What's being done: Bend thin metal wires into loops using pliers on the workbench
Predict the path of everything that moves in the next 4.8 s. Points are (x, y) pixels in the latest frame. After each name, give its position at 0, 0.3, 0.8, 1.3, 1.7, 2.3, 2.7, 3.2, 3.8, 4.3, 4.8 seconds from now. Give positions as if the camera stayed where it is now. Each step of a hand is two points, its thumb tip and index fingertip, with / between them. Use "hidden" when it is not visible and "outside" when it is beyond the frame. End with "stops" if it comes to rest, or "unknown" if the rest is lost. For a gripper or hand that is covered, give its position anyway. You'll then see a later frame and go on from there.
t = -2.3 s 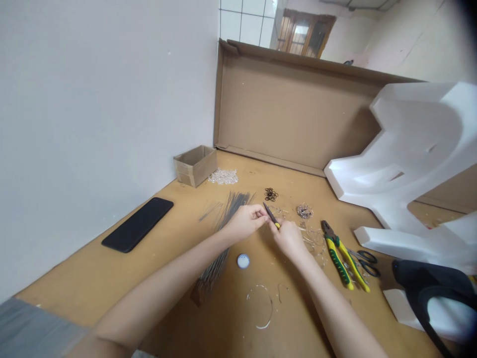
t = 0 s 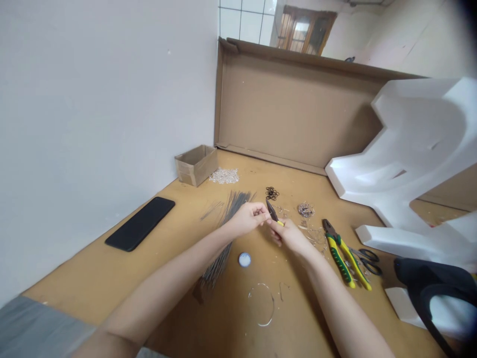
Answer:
small yellow-handled needle-nose pliers: (276, 218) (276, 217) (272, 221) (268, 223) (269, 230) (278, 237) (278, 247) stops
long thin shiny metal wire: hidden hidden (300, 193) (334, 284) stops
small bunch of short cut wires: (211, 211) (211, 211) (211, 211) (211, 211) (211, 211) (211, 211) (211, 211) (219, 205) (220, 203) (216, 186) (210, 194)
left hand: (269, 217)/(267, 220) (270, 216)/(267, 219) (268, 220)/(265, 223) (263, 222)/(260, 225) (265, 229)/(260, 232) (233, 209)/(228, 214) (218, 198)/(213, 202) (219, 208)/(209, 205) (222, 203)/(220, 200) (216, 193)/(215, 192) (210, 201)/(209, 199)
right hand: (268, 220)/(269, 234) (273, 218)/(274, 224) (270, 222)/(270, 230) (268, 224)/(268, 227) (268, 231)/(268, 237) (270, 238)/(276, 252) (269, 250)/(276, 264) stops

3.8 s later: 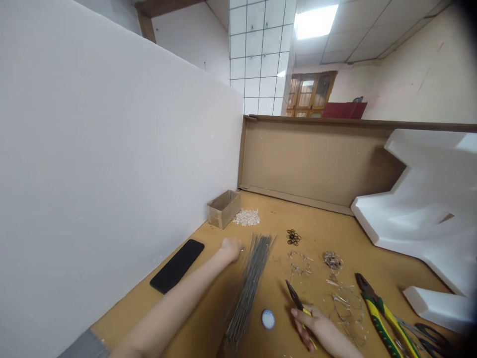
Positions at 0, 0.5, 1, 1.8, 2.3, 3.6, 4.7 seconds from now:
small yellow-handled needle-nose pliers: (300, 306) (301, 305) (301, 306) (297, 315) (293, 323) (305, 292) (303, 292)
long thin shiny metal wire: outside outside outside outside outside (274, 228) (280, 226)
small bunch of short cut wires: (241, 249) (239, 232) (233, 240) (232, 249) (232, 256) stops
left hand: (244, 249)/(241, 244) (238, 239)/(238, 238) (233, 246)/(232, 244) (248, 250)/(248, 254) (302, 300)/(295, 298) (279, 253)/(276, 254) (283, 257)/(279, 258)
right hand: (291, 308)/(300, 329) (291, 305)/(300, 325) (291, 306)/(300, 328) (288, 320)/(298, 339) (291, 328)/(295, 342) (299, 290)/(300, 297) (300, 290)/(306, 306)

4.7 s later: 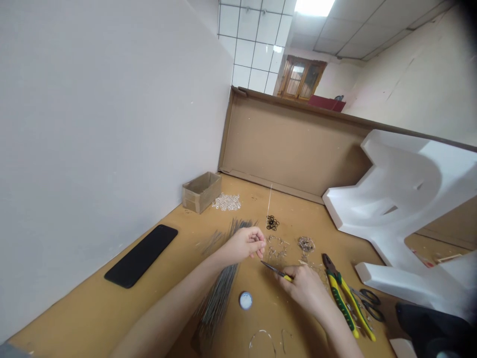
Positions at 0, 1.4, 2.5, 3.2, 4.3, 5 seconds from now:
small yellow-handled needle-nose pliers: (282, 274) (282, 278) (279, 287) stops
long thin shiny metal wire: (268, 214) (256, 208) (255, 212) (255, 212) (268, 226) (270, 230)
left hand: (267, 245)/(263, 245) (262, 232)/(257, 234) (253, 236)/(252, 237) (252, 236)/(252, 237) (265, 249)/(262, 249) (268, 248)/(262, 248)
right hand: (280, 274)/(283, 287) (280, 280)/(282, 281) (272, 263)/(270, 258) (274, 261)/(271, 257) (263, 251)/(263, 246) (262, 253)/(263, 236)

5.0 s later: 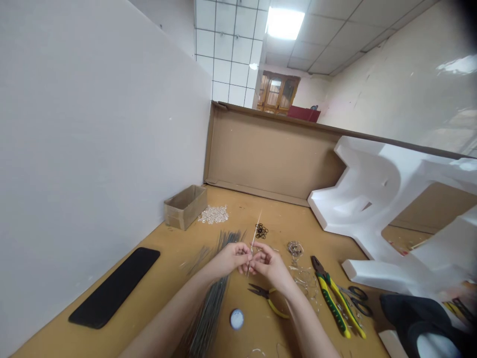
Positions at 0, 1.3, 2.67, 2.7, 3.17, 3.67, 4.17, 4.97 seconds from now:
long thin shiny metal wire: (254, 239) (249, 233) (257, 227) (256, 227) (256, 224) (257, 225) (257, 228) (266, 227)
small bunch of short cut wires: (196, 261) (196, 261) hidden hidden (200, 251) (192, 260) stops
single short wire piece: hidden hidden hidden hidden hidden (205, 244) (249, 261) (254, 258)
left hand: (255, 257)/(250, 258) (255, 255)/(250, 255) (208, 264)/(202, 254) (208, 263)/(202, 253) (197, 255)/(195, 253) (211, 248)/(207, 250) (254, 259)/(249, 258) (259, 256)/(254, 256)
right hand: (249, 264)/(250, 246) (253, 265)/(252, 261) (251, 264)/(251, 261) (251, 264)/(251, 261) (251, 264)/(252, 260) (251, 264)/(250, 262) (250, 267)/(249, 269) (254, 264)/(253, 267)

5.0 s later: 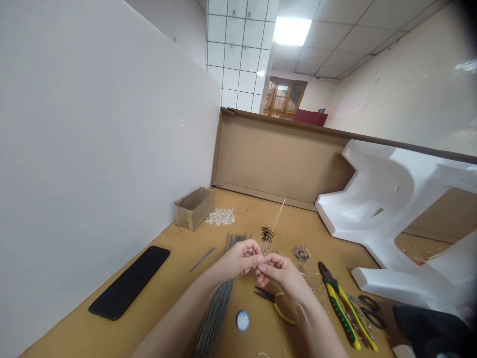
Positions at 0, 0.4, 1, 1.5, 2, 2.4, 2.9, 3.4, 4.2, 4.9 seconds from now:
small yellow-handled needle-nose pliers: (276, 300) (276, 300) (276, 300) (276, 300) (276, 300) (276, 300) (273, 302) (275, 301) (275, 288) (278, 290)
long thin shiny metal wire: (273, 230) (273, 230) (263, 226) (253, 225) (254, 225) (254, 225) (251, 221) (247, 222) (247, 225) (254, 236)
left hand: (266, 258)/(260, 258) (266, 260)/(260, 260) (263, 257)/(261, 257) (259, 246)/(256, 246) (259, 247)/(257, 248) (261, 249)/(258, 249) (260, 249)/(256, 249) (256, 245)/(251, 245) (255, 247)/(251, 245) (259, 253)/(256, 250)
right hand: (260, 266)/(260, 269) (260, 267)/(259, 269) (259, 271)/(260, 273) (257, 269)/(255, 274) (257, 272)/(258, 278) (264, 276)/(262, 281) (275, 301)/(270, 287) (285, 313)/(276, 297) (273, 297)/(268, 296) (276, 298)/(271, 301)

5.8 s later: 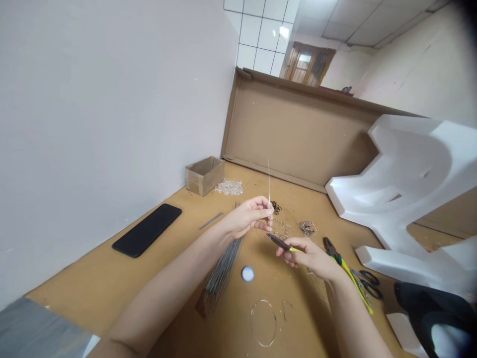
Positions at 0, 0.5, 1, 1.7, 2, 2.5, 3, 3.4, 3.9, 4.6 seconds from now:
small yellow-handled needle-nose pliers: (288, 248) (289, 249) (290, 250) (288, 252) (288, 253) (305, 235) (299, 240) stops
long thin shiny metal wire: (269, 195) (270, 194) (272, 198) (276, 188) (282, 187) (300, 201) (306, 216) (304, 219) stops
left hand: (274, 213)/(270, 211) (274, 213)/(270, 211) (275, 213)/(273, 211) (274, 205)/(277, 210) (278, 208)/(279, 214) (286, 221)/(285, 227) (288, 235)/(289, 240) (286, 238)/(290, 242) (284, 238)/(288, 242) (282, 238)/(287, 242)
right hand: (286, 256)/(278, 256) (286, 258)/(278, 259) (292, 256)/(282, 258) (295, 261)/(281, 259) (294, 262)/(279, 258) (305, 238)/(298, 242) (298, 243)/(288, 246) (297, 245)/(287, 245) (295, 244)/(290, 250) (294, 246)/(291, 255)

